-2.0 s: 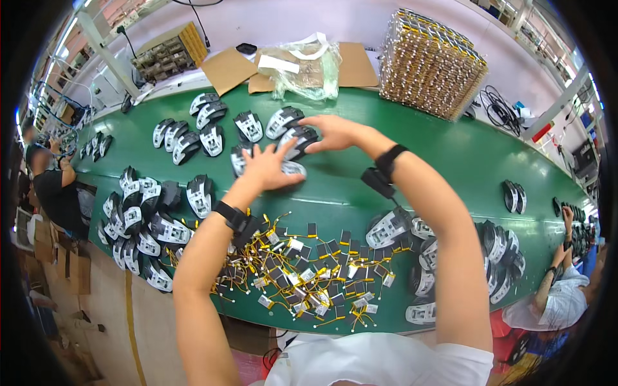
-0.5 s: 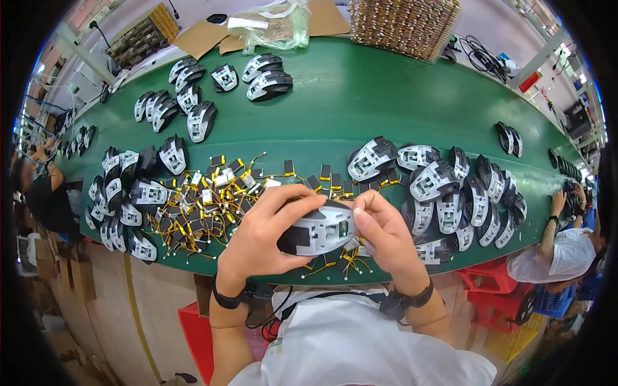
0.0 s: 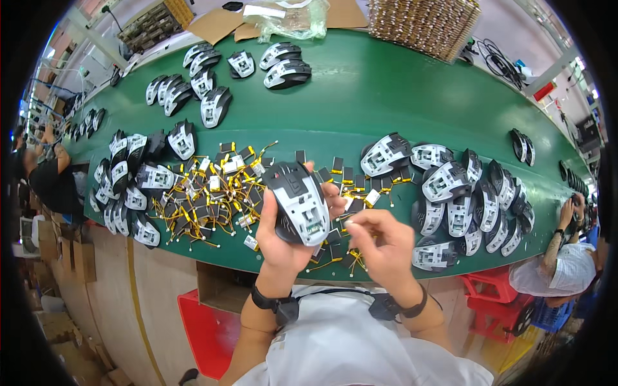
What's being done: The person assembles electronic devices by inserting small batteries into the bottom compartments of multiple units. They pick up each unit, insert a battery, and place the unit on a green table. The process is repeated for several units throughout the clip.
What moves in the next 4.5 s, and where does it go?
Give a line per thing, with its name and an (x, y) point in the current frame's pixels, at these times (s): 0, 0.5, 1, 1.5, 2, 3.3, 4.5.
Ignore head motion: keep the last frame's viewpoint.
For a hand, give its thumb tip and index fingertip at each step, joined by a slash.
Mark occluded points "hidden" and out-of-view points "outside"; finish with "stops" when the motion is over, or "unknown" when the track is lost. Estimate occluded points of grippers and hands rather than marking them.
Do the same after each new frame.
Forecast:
black and silver computer mouse: (297, 203) (308, 210) (304, 210) (307, 213) (305, 211) (307, 216) (310, 222)
left hand: (260, 189)/(311, 164) (279, 198)/(325, 175) (279, 196)/(319, 177) (280, 196)/(322, 190) (276, 198)/(320, 192) (274, 236)/(320, 169) (279, 241)/(318, 177)
right hand: (349, 227)/(351, 221) (342, 243)/(349, 239) (345, 245)/(341, 236) (349, 252)/(340, 239) (347, 254)/(334, 230) (341, 251)/(328, 257) (336, 254)/(326, 259)

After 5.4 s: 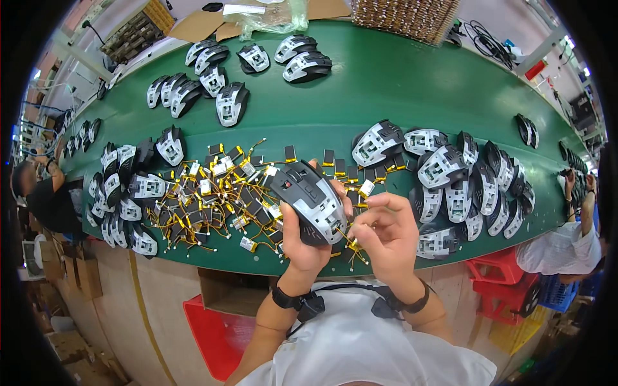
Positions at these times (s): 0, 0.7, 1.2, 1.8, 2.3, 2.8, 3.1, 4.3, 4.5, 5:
black and silver computer mouse: (309, 203) (295, 204) (287, 205) (292, 204) (291, 209) (302, 205) (320, 206) (307, 202) (298, 202) (304, 202)
small wired pouch battery: (368, 234) (368, 236) (356, 208) (327, 229) (329, 231) (324, 241) (337, 235) (330, 217) (323, 219) (329, 227)
left hand: (275, 202)/(315, 163) (267, 207)/(299, 165) (265, 210)/(302, 174) (262, 207)/(299, 168) (264, 229)/(290, 166) (268, 199)/(317, 170) (286, 197)/(334, 172) (274, 193)/(318, 168) (267, 196)/(308, 165) (269, 197)/(317, 164)
right hand: (359, 224)/(365, 204) (365, 219)/(367, 200) (366, 208)/(352, 196) (336, 226)/(330, 210) (336, 229)/(339, 229) (335, 252)/(331, 236) (340, 242)/(348, 226) (337, 247)/(338, 225) (336, 252)/(330, 232) (347, 248)/(344, 230)

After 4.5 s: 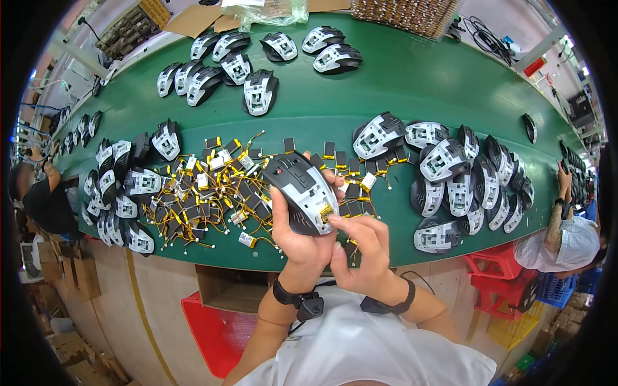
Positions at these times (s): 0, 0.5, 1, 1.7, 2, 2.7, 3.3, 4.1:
black and silver computer mouse: (302, 193) (309, 193) (326, 193) (444, 92) stops
black and silver computer mouse: (337, 59) (337, 59) (337, 59) (337, 59) (313, 49) (293, 163) (304, 222) (307, 218)
small wired pouch battery: (325, 211) (331, 219) (348, 221) hidden hidden hidden hidden hidden
left hand: (267, 188)/(310, 157) (270, 189)/(319, 156) (289, 189)/(335, 157) (262, 220)/(264, 192) (240, 241)/(240, 215) (262, 199)/(280, 153) (265, 196)/(326, 180) (255, 210)/(315, 171)
right hand: (338, 245)/(333, 225) (350, 241)/(347, 222) (350, 222)/(349, 193) (464, 94)/(470, 98) (328, 56)/(359, 50) (299, 161)/(272, 124) (386, 217)/(376, 210) (342, 244)/(348, 239)

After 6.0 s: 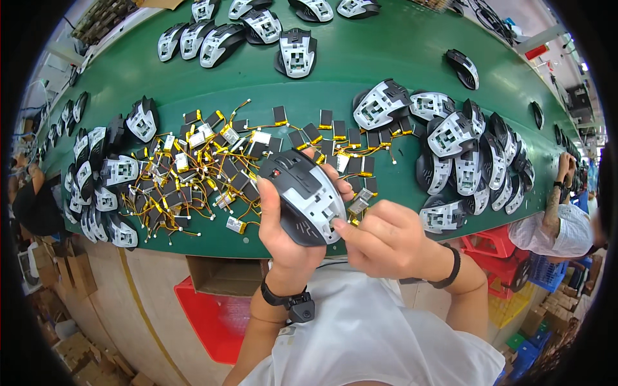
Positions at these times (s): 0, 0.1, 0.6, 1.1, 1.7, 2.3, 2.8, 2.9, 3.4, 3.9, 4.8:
black and silver computer mouse: (303, 197) (309, 195) (301, 206) (304, 217) (301, 191) (291, 194) (285, 200) (286, 190) (315, 189) (302, 180) (325, 176)
small wired pouch battery: (359, 204) (362, 203) (368, 199) (367, 200) (366, 202) (338, 213) (330, 213) (326, 212) (341, 219) (336, 195) (359, 213)
left hand: (252, 184)/(313, 152) (257, 185)/(315, 150) (243, 237)/(308, 144) (257, 262)/(319, 155) (244, 188)/(310, 139) (236, 225)/(284, 137) (237, 230)/(276, 146) (234, 199)/(287, 139) (271, 167)/(339, 146) (261, 163)/(317, 139) (275, 152)/(349, 129)
right hand: (356, 233)/(346, 225) (355, 235)/(345, 226) (340, 240)/(332, 239) (340, 245)/(331, 251) (381, 194)/(361, 177) (346, 212)/(344, 200) (327, 229)/(335, 211) (325, 242)/(333, 217) (342, 227)/(349, 213) (339, 222)/(338, 202) (357, 208)/(346, 168)

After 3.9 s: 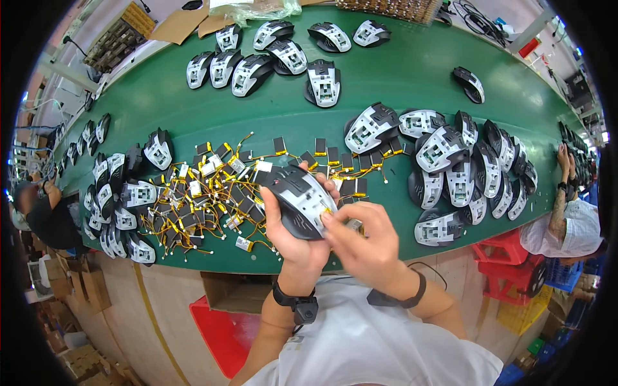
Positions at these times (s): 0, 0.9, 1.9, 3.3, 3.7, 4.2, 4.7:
black and silver computer mouse: (300, 202) (320, 197) (450, 74) (461, 78) stops
black and silver computer mouse: (372, 33) (372, 33) (372, 33) (253, 255) (276, 247) (313, 194) (310, 187)
small wired pouch battery: (326, 213) (347, 228) hidden (468, 89) stops
small wired pouch battery: hidden hidden hidden hidden hidden (392, 221) (365, 238)
left hand: (262, 188)/(310, 165) (270, 179)/(335, 155) (366, 60)/(359, 41) (219, 266)/(259, 209) (252, 265)/(281, 223) (296, 215)/(303, 179) (307, 209)/(301, 178)
right hand: (333, 238)/(328, 219) (345, 224)/(337, 189) (457, 79)/(465, 95) (390, 221)/(390, 210) (386, 184)/(386, 174) (392, 183)/(381, 172) (364, 220)/(360, 212)

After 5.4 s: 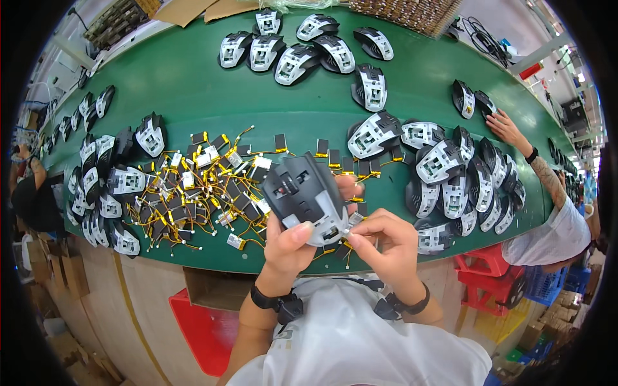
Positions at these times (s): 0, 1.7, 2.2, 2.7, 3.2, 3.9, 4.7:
black and silver computer mouse: (303, 200) (308, 208) (303, 209) (305, 216) (310, 230) (301, 202) (296, 221)
small wired pouch battery: (356, 219) (355, 222) hidden hidden hidden (330, 234) (328, 237)
left hand: (304, 225)/(328, 167) (270, 195)/(306, 165) (248, 210)/(285, 148) (239, 233)/(280, 155) (261, 241)/(278, 163) (250, 200)/(285, 150) (250, 243)/(268, 157)
right hand: (351, 237)/(353, 232) (353, 250)/(342, 232) (350, 238)/(348, 216) (341, 248)/(325, 252) (336, 246)/(322, 249) (334, 249)/(338, 218) (336, 235)/(336, 231)

